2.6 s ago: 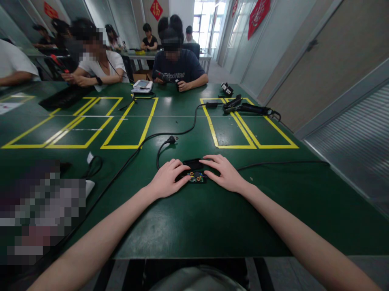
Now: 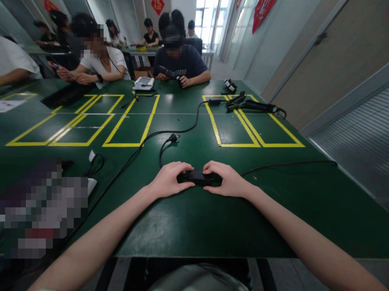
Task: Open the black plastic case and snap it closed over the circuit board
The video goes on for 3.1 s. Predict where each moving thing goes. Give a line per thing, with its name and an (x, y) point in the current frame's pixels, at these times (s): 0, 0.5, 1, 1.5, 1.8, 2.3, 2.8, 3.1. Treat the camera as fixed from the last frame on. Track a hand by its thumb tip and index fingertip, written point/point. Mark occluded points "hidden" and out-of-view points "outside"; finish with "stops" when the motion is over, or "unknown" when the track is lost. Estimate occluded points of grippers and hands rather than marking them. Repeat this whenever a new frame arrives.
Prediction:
black plastic case lid: (196, 175) (198, 177) (198, 176) (200, 176) (206, 172) (199, 172) stops
left hand: (193, 185)/(193, 170) (194, 183)/(196, 172) (197, 183)/(200, 171) (198, 182)/(202, 169) (197, 179)/(204, 172) (197, 180)/(195, 168) (197, 180)/(195, 171) (198, 180)/(197, 171)
right hand: (205, 186)/(203, 177) (202, 185)/(198, 177) (201, 183)/(198, 175) (201, 180)/(198, 172) (202, 178)/(197, 166) (202, 180)/(196, 169) (200, 181)/(197, 173) (200, 182)/(196, 173)

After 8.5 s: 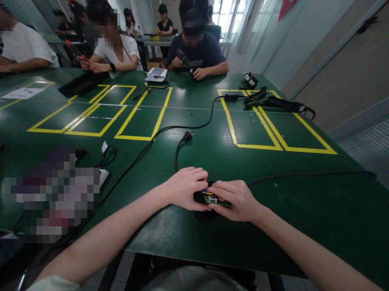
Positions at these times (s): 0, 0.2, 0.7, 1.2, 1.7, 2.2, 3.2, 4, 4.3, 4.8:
circuit board with power cord: (214, 199) (214, 198) (210, 192) (214, 186) (208, 181) (207, 178) stops
left hand: (212, 209)/(201, 193) (212, 211)/(202, 191) (213, 212)/(214, 178) (209, 184)/(211, 177) (209, 189)/(211, 175) (208, 185)/(209, 167) (193, 184)/(196, 155) (198, 193)/(200, 158) unknown
right hand: (210, 204)/(207, 196) (209, 205)/(206, 195) (205, 197)/(203, 186) (210, 190)/(204, 178) (212, 185)/(205, 175) (212, 183)/(203, 172) (226, 181)/(219, 160) (219, 192)/(212, 163) (220, 193)/(212, 164) (216, 188)/(213, 160)

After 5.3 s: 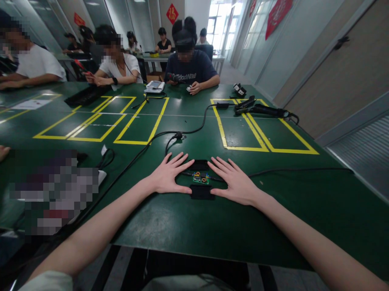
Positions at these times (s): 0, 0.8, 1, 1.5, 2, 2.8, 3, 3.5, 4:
circuit board with power cord: (201, 178) (200, 175) (200, 180) (202, 190) (202, 190) (199, 186) stops
right hand: (208, 191)/(205, 162) (217, 175)/(216, 177) (217, 178)/(220, 181) (216, 186)/(214, 187) (217, 188)/(214, 189) (215, 182)/(218, 189) (213, 184)/(212, 187) (214, 188)/(211, 192) (215, 189)/(211, 192)

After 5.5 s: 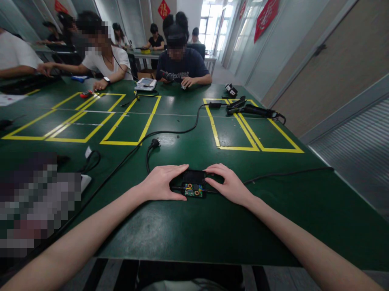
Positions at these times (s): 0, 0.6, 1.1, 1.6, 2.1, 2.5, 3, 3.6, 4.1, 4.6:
black plastic case lid: (194, 175) (195, 177) (197, 180) (195, 190) (196, 189) (196, 189) (196, 188) (194, 185) (195, 183) (193, 180)
black plastic case base: (194, 196) (194, 196) (194, 196) (195, 197) (196, 197) (196, 196) (196, 193) (197, 194) (195, 189) (194, 188)
left hand: (185, 202)/(191, 166) (186, 202)/(192, 169) (188, 204)/(191, 178) (189, 200)/(182, 194) (189, 196)/(186, 191) (189, 195)/(193, 185) (192, 195)/(194, 183) (195, 192)/(194, 182) (196, 191)/(192, 180) (195, 189)/(193, 177)
right hand: (205, 179)/(202, 175) (205, 179)/(203, 174) (205, 182)/(204, 180) (207, 195)/(209, 189) (204, 201)/(207, 190) (204, 198)/(207, 191) (200, 197)/(199, 189) (205, 195)/(194, 187) (202, 190)/(196, 180) (200, 192)/(189, 180)

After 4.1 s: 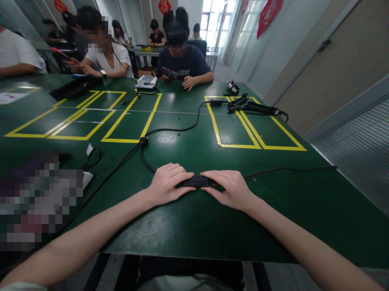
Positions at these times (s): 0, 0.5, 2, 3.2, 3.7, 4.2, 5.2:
black plastic case lid: (196, 180) (194, 178) (282, 145) hidden (282, 145) (283, 143) hidden
black plastic case base: (196, 186) (195, 185) (280, 151) hidden (279, 151) (275, 154) (236, 172)
circuit board with power cord: hidden hidden hidden hidden hidden (275, 149) (235, 167)
left hand: (197, 189)/(193, 177) (196, 186)/(194, 175) (189, 186)/(196, 181) (189, 187)/(196, 183) (189, 188)/(197, 183) (189, 187)/(197, 183) (189, 187)/(195, 186)
right hand: (203, 188)/(197, 177) (201, 190)/(189, 178) (272, 148)/(280, 145) unknown

